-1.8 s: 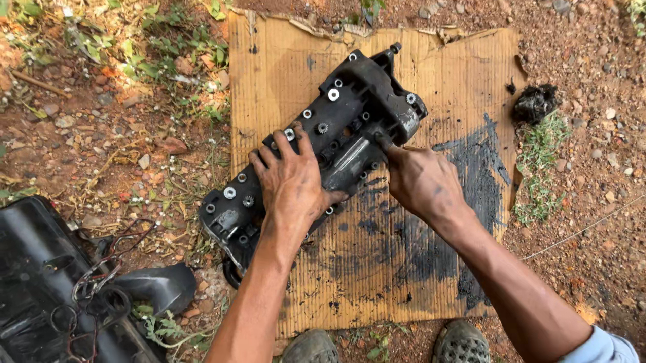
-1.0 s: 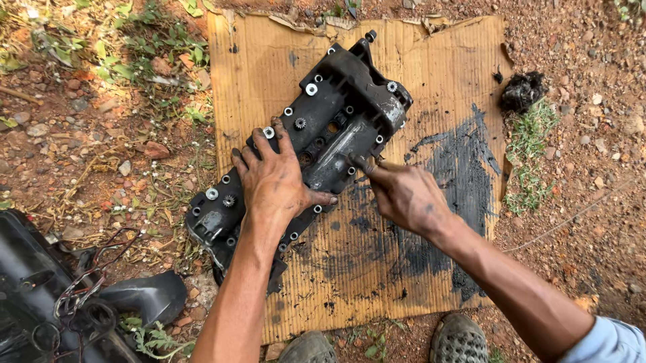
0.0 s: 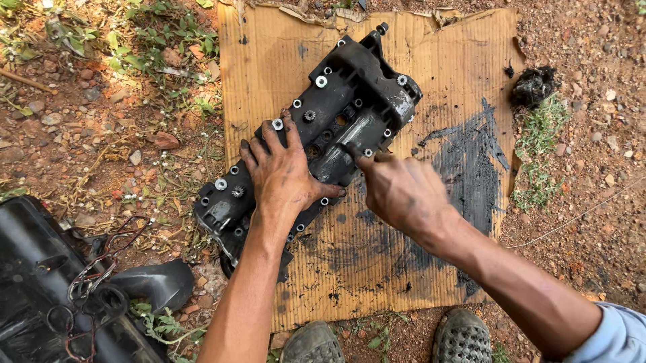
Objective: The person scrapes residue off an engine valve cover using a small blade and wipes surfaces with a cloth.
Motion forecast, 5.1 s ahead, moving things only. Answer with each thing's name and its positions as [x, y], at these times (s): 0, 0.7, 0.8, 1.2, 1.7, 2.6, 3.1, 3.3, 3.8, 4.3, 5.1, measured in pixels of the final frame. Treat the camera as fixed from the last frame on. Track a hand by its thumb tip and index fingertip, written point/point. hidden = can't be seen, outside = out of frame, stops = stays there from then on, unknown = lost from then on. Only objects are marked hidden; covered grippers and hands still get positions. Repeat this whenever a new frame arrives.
small scraper blade with dark handle: [353, 152] [363, 148] [361, 147] [355, 155] [345, 143] [351, 127] [345, 133] [342, 126] [340, 141] [360, 163] [370, 162]
right hand: [382, 162]/[361, 151] [394, 153]/[371, 144] [390, 152]/[375, 146] [380, 156]/[361, 149] [368, 150]/[367, 158] [387, 137]/[373, 134] [374, 143]/[387, 161] [376, 137]/[381, 151] [377, 147]/[354, 143] [375, 181]/[358, 157] [381, 175]/[372, 169]

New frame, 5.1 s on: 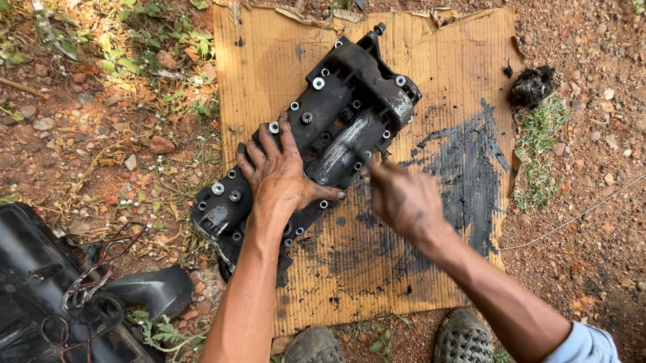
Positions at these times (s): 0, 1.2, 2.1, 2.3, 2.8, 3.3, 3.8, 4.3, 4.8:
small scraper blade with dark handle: [367, 158] [367, 159] [380, 144] [379, 141] [375, 151] [376, 149] [378, 137] [379, 125] [377, 120]
left hand: [340, 197]/[277, 116] [337, 198]/[274, 118] [339, 200]/[275, 120] [340, 199]/[275, 119] [337, 201]/[272, 116] [336, 201]/[272, 116] [344, 175]/[273, 120] stops
right hand: [379, 172]/[370, 165] [378, 185]/[370, 166] [400, 164]/[384, 142] [399, 160]/[388, 147] [394, 160]/[381, 161] [394, 158]/[381, 149] [397, 150]/[371, 132] [396, 139]/[378, 120] [400, 137]/[378, 115]

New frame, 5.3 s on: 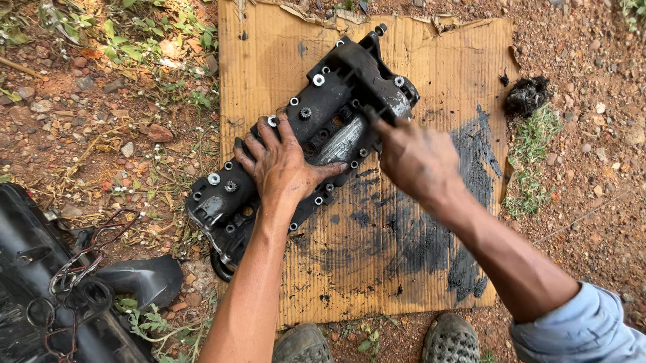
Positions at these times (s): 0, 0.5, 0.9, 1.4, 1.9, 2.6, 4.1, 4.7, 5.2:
small scraper blade with dark handle: [370, 114] [363, 117] [368, 109] [364, 113] [371, 120] [373, 123] [363, 153] [377, 131] [383, 132]
right hand: [394, 133]/[370, 109] [387, 126]/[364, 113] [398, 117]/[371, 110] [391, 114]/[371, 115] [391, 134]/[366, 113] [399, 149]/[371, 120] [384, 172]/[365, 157] [397, 153]/[377, 129] [397, 149]/[380, 130]

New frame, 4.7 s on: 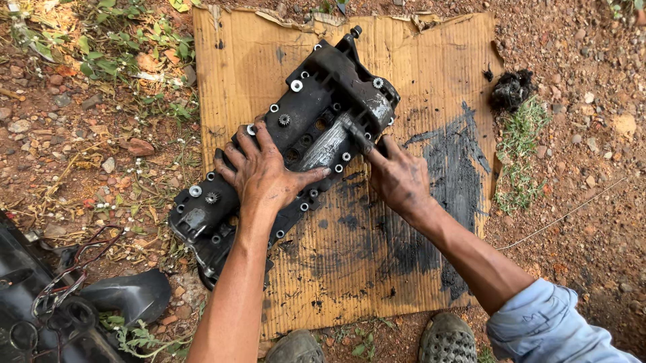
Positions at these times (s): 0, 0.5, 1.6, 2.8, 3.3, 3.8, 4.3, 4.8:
small scraper blade with dark handle: [358, 136] [364, 137] [352, 161] [360, 151] [366, 154] [371, 136] [360, 129] [354, 124]
right hand: [380, 157]/[358, 134] [379, 154]/[362, 135] [369, 171]/[346, 158] [371, 160]/[376, 167] [362, 159]/[371, 171] [372, 144]/[379, 158] [369, 142]/[380, 158] [361, 138]/[374, 151]

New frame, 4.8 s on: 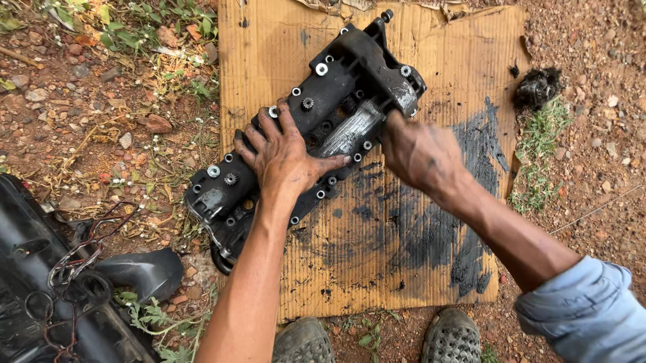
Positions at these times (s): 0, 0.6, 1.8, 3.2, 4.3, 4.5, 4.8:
small scraper blade with dark handle: [382, 112] [341, 167] [335, 174] [331, 161] [387, 120] [365, 144] [358, 148]
left hand: [348, 166]/[282, 107] [335, 190]/[278, 106] [325, 182]/[279, 105] [297, 167]/[280, 103] [331, 183]/[280, 108] [334, 181]/[283, 104] [334, 189]/[281, 105]
right hand: [388, 127]/[400, 141] [351, 181]/[363, 192] [354, 193]/[363, 201] [350, 169]/[368, 195] [399, 131]/[409, 150] [374, 155]/[389, 173] [372, 159]/[382, 170]

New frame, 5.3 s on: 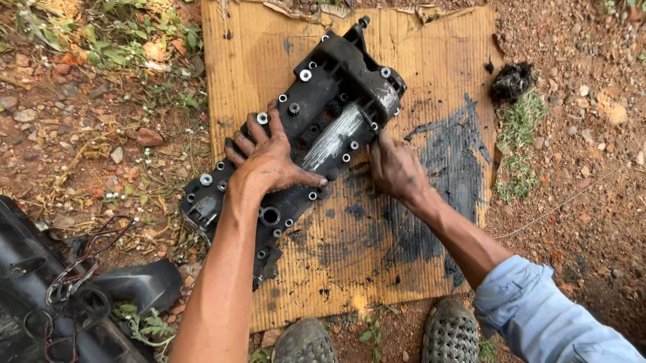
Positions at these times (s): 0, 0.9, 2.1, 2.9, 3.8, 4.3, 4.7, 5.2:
black engine valve cover: [294, 141] [288, 147] [295, 148] [292, 157] [287, 157] [293, 167] [294, 172] [295, 166]
small scraper blade with dark handle: [376, 131] [377, 136] [392, 140] [390, 138] [376, 117] [378, 136] [362, 169] [375, 155]
left hand: [322, 192]/[268, 115] [325, 182]/[262, 111] [322, 172]/[317, 135] [343, 186]/[310, 146] [337, 187]/[308, 151] [340, 197]/[312, 160] [341, 199]/[317, 150] [335, 184]/[292, 103]
right hand: [375, 145]/[379, 155] [381, 148]/[385, 155] [396, 160]/[395, 158] [397, 169]/[391, 132] [392, 140]/[376, 104] [391, 163]/[377, 129] [378, 191]/[363, 169] [389, 172]/[370, 140]

